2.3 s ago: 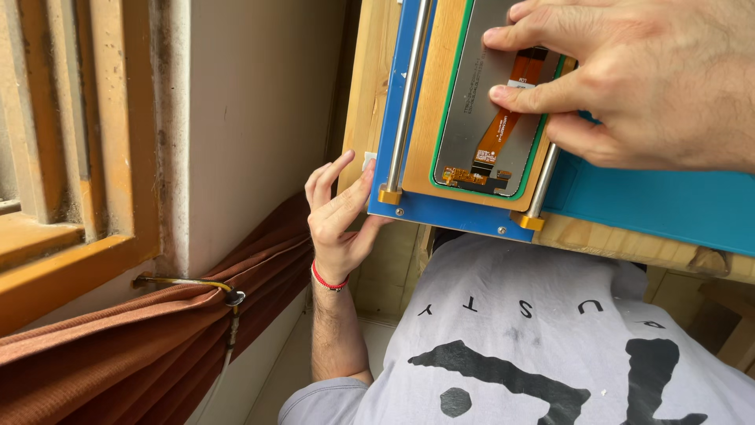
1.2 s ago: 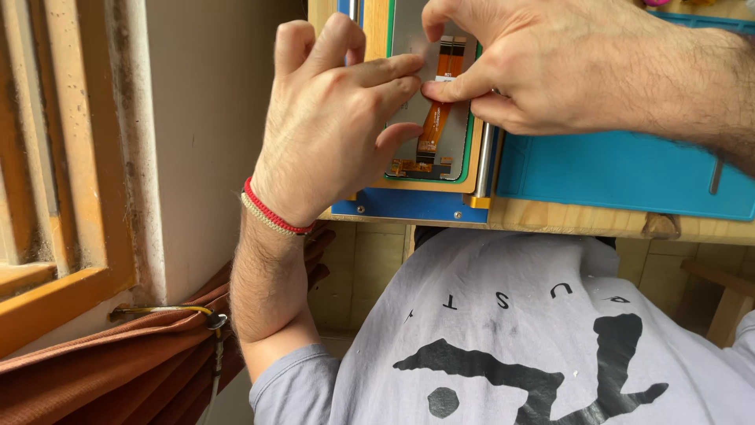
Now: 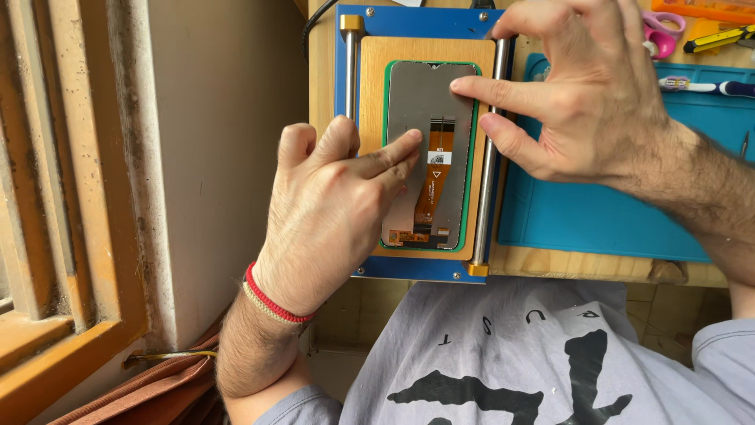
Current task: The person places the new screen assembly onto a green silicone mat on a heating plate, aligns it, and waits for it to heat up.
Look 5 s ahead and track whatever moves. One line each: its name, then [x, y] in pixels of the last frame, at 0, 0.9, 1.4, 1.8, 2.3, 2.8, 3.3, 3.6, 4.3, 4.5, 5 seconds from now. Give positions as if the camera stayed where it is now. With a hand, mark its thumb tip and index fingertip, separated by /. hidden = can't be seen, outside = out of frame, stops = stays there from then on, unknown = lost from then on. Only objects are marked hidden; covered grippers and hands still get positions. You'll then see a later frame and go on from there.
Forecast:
left hand: [389, 177]/[410, 159] [388, 174]/[414, 166] [393, 172]/[413, 160] [390, 171]/[413, 157] [386, 174]/[404, 178] [390, 175]/[411, 170] [417, 159]/[410, 173] [415, 140]/[431, 104] [416, 136]/[421, 105] stops
right hand: [483, 118]/[462, 92] [449, 99]/[405, 74] [442, 145]/[418, 98] [424, 142]/[405, 84] [447, 117]/[416, 91] unknown

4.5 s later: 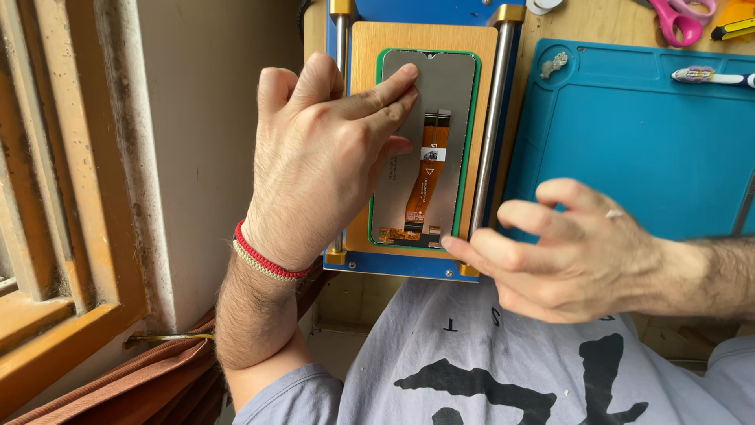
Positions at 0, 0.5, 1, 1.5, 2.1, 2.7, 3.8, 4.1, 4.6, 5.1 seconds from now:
left hand: [404, 127]/[411, 95] [407, 131]/[412, 101] [381, 107]/[410, 81] [389, 107]/[410, 84] [385, 111]/[412, 81] [380, 108]/[412, 81] [380, 111]/[411, 81] [383, 110]/[401, 101] stops
right hand: [490, 267]/[447, 239] [508, 114]/[465, 92] [433, 245]/[381, 218] [431, 237]/[386, 187] [452, 218]/[408, 186] [474, 147]/[424, 118] [464, 261]/[439, 206] [459, 201]/[461, 138] [467, 192]/[436, 132] [486, 232]/[437, 161]

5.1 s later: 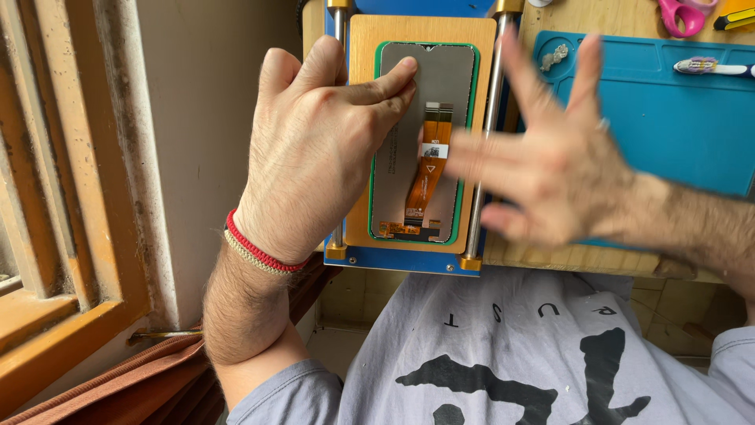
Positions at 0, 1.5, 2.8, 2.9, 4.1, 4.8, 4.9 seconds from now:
left hand: [387, 107]/[404, 88] [384, 103]/[405, 82] [392, 101]/[406, 85] [392, 104]/[408, 82] [385, 110]/[406, 86] [396, 203]/[401, 147] [396, 212]/[399, 154]
right hand: [486, 226]/[436, 157] [489, 263]/[453, 197] [469, 267]/[436, 217] [480, 257]/[438, 220] [488, 132]/[461, 64] [472, 95]/[462, 65] [476, 102]/[454, 64]

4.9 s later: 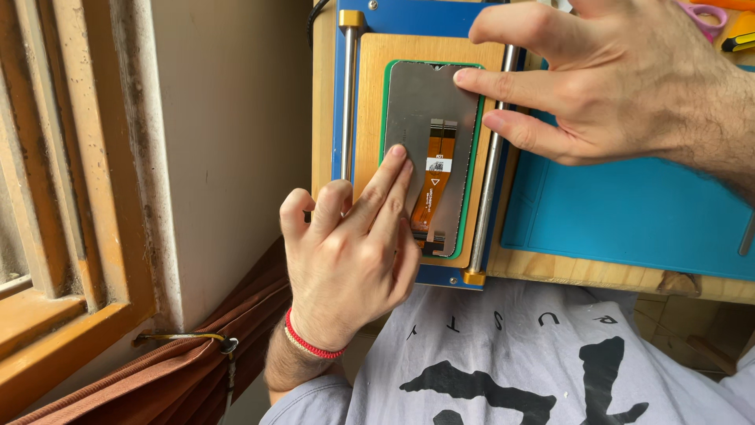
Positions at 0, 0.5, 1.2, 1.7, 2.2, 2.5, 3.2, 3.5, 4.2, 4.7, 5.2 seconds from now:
left hand: [403, 225]/[408, 167] [402, 242]/[407, 166] [393, 289]/[401, 225] [396, 288]/[401, 225] [379, 290]/[404, 229] [376, 296]/[343, 285] [672, 340]/[700, 246] [577, 245]/[574, 238] [549, 261]/[563, 251] [536, 258]/[557, 253] [536, 262]/[558, 258]
right hand: [486, 117]/[465, 79] [458, 117]/[417, 85] [433, 131]/[407, 95] [434, 155]/[408, 109] [537, 111]/[515, 38] [706, 281]/[688, 268] [596, 252]/[644, 228] [665, 236]/[702, 244] [650, 254]/[663, 266] [656, 265]/[654, 272] [653, 259]/[652, 267]

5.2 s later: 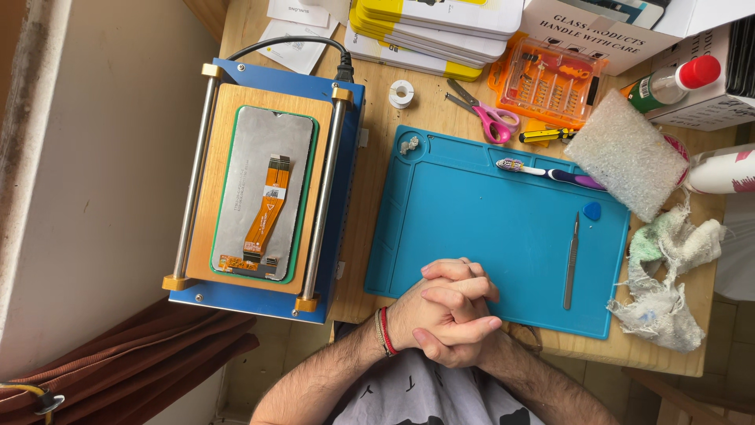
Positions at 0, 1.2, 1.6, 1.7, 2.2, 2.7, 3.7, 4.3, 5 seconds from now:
left hand: [407, 317]/[419, 309] [401, 321]/[413, 309] [481, 373]/[502, 349] [495, 336]/[499, 314] [470, 337]/[475, 341] [398, 318]/[412, 308] [479, 343]/[495, 290] [349, 278]/[280, 159] [330, 256]/[294, 158]
right hand: [485, 307]/[484, 314] [482, 316]/[483, 314] [481, 277]/[486, 304] [485, 272]/[488, 297] [490, 299]/[494, 311] [487, 321]/[489, 317] [430, 345]/[424, 294] [432, 318]/[424, 278] [431, 322]/[422, 282]

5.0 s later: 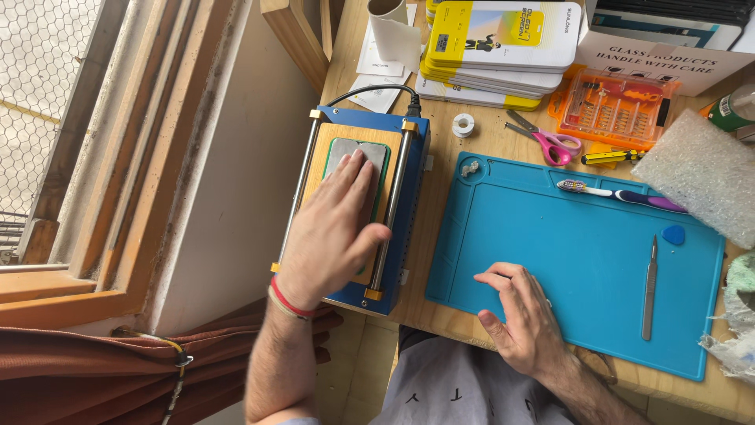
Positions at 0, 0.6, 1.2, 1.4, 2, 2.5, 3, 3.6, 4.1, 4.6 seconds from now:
left hand: [395, 239]/[372, 170] [385, 218]/[377, 160] [398, 275]/[371, 188] [405, 258]/[377, 173] [405, 303]/[371, 210] [391, 352]/[356, 252] [397, 316]/[364, 225] [415, 245]/[381, 171] [396, 379]/[400, 385] [529, 399]/[601, 408]

